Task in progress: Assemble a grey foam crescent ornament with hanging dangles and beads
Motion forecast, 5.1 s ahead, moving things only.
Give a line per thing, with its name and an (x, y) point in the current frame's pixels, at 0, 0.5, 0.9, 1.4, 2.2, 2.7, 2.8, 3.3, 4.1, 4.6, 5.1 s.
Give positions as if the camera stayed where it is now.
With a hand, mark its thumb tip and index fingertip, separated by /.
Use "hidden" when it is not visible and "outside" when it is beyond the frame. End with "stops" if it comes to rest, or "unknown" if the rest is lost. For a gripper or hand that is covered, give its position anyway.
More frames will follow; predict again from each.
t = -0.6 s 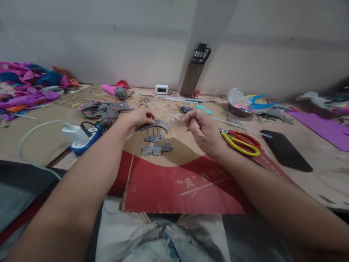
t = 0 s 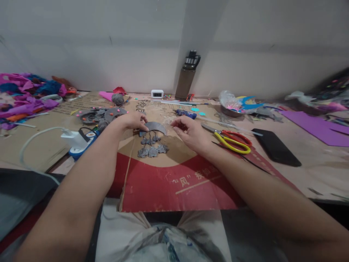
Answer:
grey foam crescent ornament with dangles: (153, 135) (158, 104) (155, 91) (162, 95) (156, 97) (164, 104) (169, 110) (163, 121) (158, 138) (157, 141) (157, 141)
left hand: (148, 130)/(147, 125) (151, 92)/(148, 92) (145, 77)/(142, 78) (152, 79)/(147, 80) (147, 80)/(144, 80) (155, 87)/(152, 88) (160, 90)/(158, 91) (156, 98)/(152, 101) (154, 125)/(150, 123) (152, 117)/(149, 119) (150, 107)/(148, 108)
right hand: (174, 128)/(171, 127) (177, 125)/(177, 116) (171, 131)/(170, 118) (163, 129)/(166, 107) (171, 129)/(167, 127) (171, 134)/(163, 114) (167, 140)/(158, 116) (162, 148)/(157, 148) (166, 148)/(168, 152) (172, 128)/(176, 137) (171, 132)/(171, 129)

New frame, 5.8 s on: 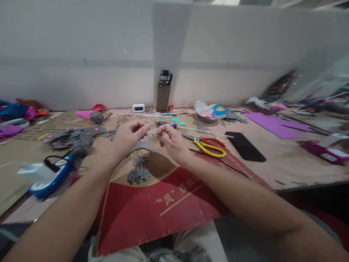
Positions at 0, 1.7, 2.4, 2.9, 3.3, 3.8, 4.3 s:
clear bag of orange beads: hidden hidden hidden hidden hidden (164, 138) (150, 145)
clear bag of pink beads: hidden (206, 109) hidden hidden hidden (186, 135) (179, 169)
left hand: (150, 127)/(148, 132) (147, 130)/(142, 134) (148, 131)/(143, 136) (148, 132)/(143, 136) (149, 131)/(143, 135) (148, 127)/(151, 127) (150, 139)/(146, 142)
right hand: (161, 133)/(157, 134) (215, 101)/(214, 102) (217, 97)/(220, 96) (209, 112)/(207, 108) (213, 103)/(213, 103) (172, 126)/(173, 125) (163, 157)/(166, 163)

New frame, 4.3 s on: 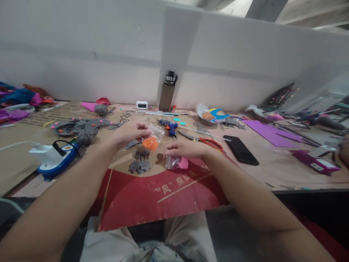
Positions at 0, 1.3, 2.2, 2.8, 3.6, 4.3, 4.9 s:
clear bag of orange beads: (153, 139) (160, 134) (163, 136) (161, 136) (161, 132) (163, 137) (162, 139)
left hand: (153, 133)/(149, 136) (166, 137)/(160, 144) (165, 139)/(161, 143) (164, 136)/(162, 134) (159, 128)/(153, 131) (165, 135)/(160, 140) (160, 130)/(157, 135)
right hand: (164, 151)/(166, 157) (161, 141)/(166, 143) (166, 136)/(170, 138) (172, 130)/(172, 129) (166, 135)/(170, 134) (165, 136)/(169, 139) (169, 128)/(169, 132)

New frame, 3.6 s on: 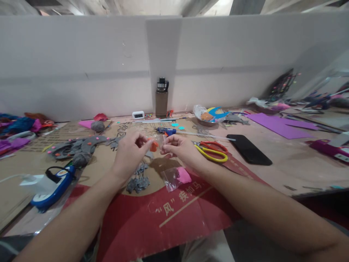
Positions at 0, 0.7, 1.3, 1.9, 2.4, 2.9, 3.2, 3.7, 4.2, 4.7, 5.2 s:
clear bag of orange beads: (156, 144) (159, 149) (158, 152) (146, 145) (144, 145) (148, 146) (149, 145) (148, 144) (148, 144) (148, 144) (144, 144)
left hand: (153, 141)/(148, 145) (161, 148)/(157, 153) (155, 143)/(153, 148) (148, 135)/(145, 140) (144, 133)/(141, 138) (145, 135)/(143, 139) (145, 134)/(143, 138) (146, 133)/(143, 138) (145, 133)/(142, 137) (145, 132)/(142, 137) (142, 131)/(139, 136)
right hand: (162, 147)/(166, 145) (160, 148)/(166, 150) (164, 139)/(165, 142) (236, 147)/(251, 147) (239, 147)/(255, 148) (248, 141)/(257, 146) (254, 148)/(254, 147) (260, 135)/(257, 145) (264, 137)/(258, 147) (255, 135)/(259, 145) (236, 143)/(256, 143)

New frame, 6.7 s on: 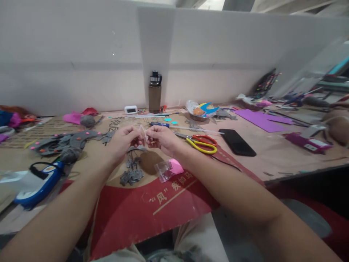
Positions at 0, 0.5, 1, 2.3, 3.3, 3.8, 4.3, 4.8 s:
right hand: (143, 130)/(150, 135) (141, 133)/(146, 138) (142, 133)/(149, 137) (147, 138)/(149, 140) (143, 135)/(145, 136) (146, 136)/(147, 139) (143, 140)/(147, 141) (148, 133)/(149, 134)

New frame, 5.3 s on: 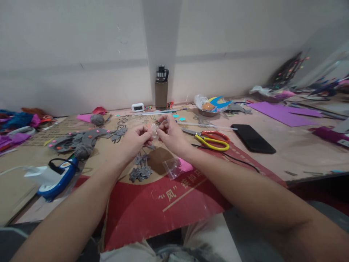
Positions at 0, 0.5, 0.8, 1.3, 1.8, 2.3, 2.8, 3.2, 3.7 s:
clear bag of orange beads: (153, 132) (153, 132) (147, 128) (149, 130) stops
left hand: (154, 133)/(151, 136) (155, 131)/(154, 135) (144, 121)/(145, 122) (152, 128)/(150, 128) (152, 126)/(150, 128) (154, 126)/(151, 132) (152, 125)/(151, 132) (153, 127)/(152, 135) (153, 127)/(153, 132)
right hand: (158, 130)/(158, 123) (157, 129)/(151, 129) (158, 123)/(151, 119) (158, 125)/(149, 123) (151, 133)/(152, 133) (153, 131)/(153, 132) (152, 132)/(154, 132) (153, 132)/(158, 134) (153, 132)/(154, 133)

